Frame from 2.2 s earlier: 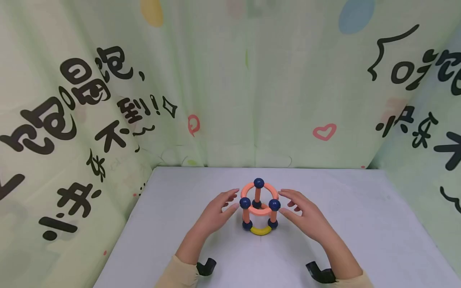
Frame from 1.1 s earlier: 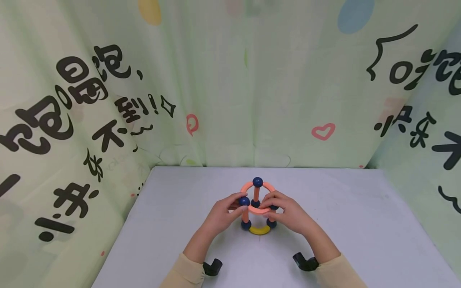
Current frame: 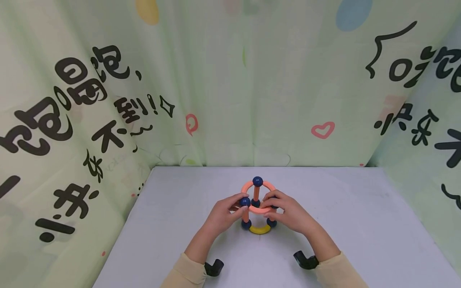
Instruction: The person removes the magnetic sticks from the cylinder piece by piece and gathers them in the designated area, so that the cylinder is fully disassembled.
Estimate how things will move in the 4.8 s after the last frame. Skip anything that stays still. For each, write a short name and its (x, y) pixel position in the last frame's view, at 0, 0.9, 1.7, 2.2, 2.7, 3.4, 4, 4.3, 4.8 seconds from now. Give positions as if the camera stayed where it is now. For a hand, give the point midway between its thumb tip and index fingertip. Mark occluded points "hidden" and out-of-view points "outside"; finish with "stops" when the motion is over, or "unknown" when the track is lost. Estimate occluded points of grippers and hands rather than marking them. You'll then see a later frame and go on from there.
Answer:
curved pink magnetic stick: (259, 210) (260, 211) (261, 214) (264, 210) (273, 210) (270, 214) stops
left hand: (255, 201) (256, 202) (255, 202) (255, 201) (255, 200) (253, 198) (251, 209) (253, 218) (254, 221)
right hand: (268, 211) (269, 211) (270, 211) (270, 209) (271, 203) (276, 195) (281, 191) stops

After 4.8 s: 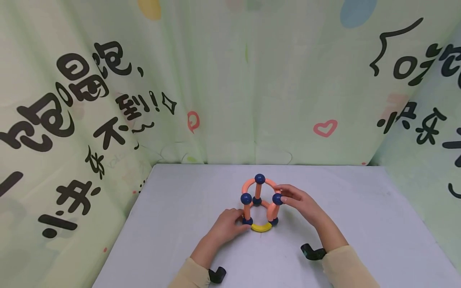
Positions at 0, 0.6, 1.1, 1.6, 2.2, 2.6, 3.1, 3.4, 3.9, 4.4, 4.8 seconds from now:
curved pink magnetic stick: (272, 213) (269, 212) (262, 212) (256, 211) stops
dark blue magnetic ball: (277, 198) (276, 200) (271, 204) (267, 205) stops
straight pink magnetic stick: (276, 211) (274, 213) (270, 215) (266, 217) stops
left hand: (255, 219) (255, 218) (250, 214) (248, 208) (247, 206) (245, 207) (246, 212) (257, 207) (267, 205) stops
right hand: (281, 191) (280, 193) (277, 197) (274, 199) (272, 201) (274, 197) (282, 182) (280, 178) (276, 179) stops

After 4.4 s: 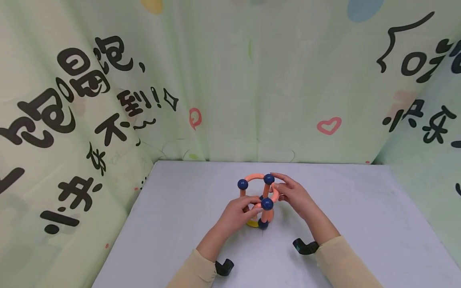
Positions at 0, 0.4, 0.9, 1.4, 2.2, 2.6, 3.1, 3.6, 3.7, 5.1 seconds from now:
curved pink magnetic stick: (256, 206) (257, 207) (249, 207) (234, 207) (218, 199) stops
left hand: (270, 204) (269, 205) (261, 206) (246, 206) (228, 199) (229, 199) (232, 200) (252, 217) (254, 218) (260, 223)

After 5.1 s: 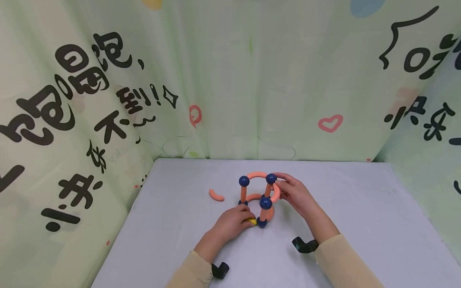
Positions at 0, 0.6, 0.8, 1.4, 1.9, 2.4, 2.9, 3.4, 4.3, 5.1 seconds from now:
left hand: (261, 220) (257, 219) (256, 218) (264, 201) (268, 202) stops

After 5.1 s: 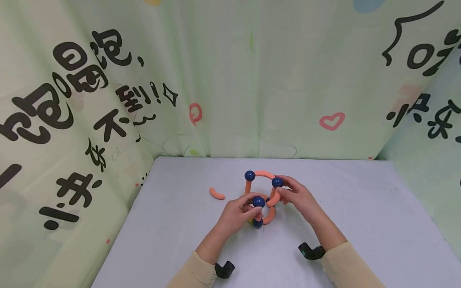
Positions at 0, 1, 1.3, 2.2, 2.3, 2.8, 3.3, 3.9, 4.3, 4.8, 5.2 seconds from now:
dark blue magnetic ball: (259, 202) (234, 196) (221, 200) (217, 196) stops
left hand: (268, 201) (243, 194) (231, 198) (226, 195) (226, 195) (225, 195) (225, 195) (240, 200) (261, 211) (268, 215) (268, 215)

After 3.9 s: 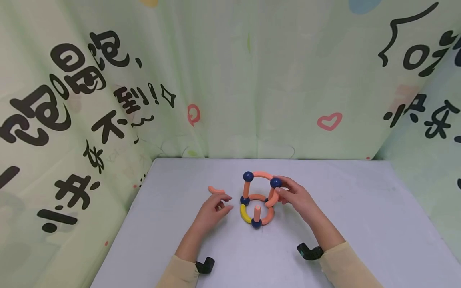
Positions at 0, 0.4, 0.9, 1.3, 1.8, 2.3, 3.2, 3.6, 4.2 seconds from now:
straight pink magnetic stick: (257, 214) (257, 214) (257, 214) (257, 214) (257, 213) (256, 211) (238, 202) (221, 196) (202, 195)
left hand: (238, 201) (260, 212) (267, 216) (267, 216) (266, 216) (265, 215) (244, 201) (228, 194) (209, 192)

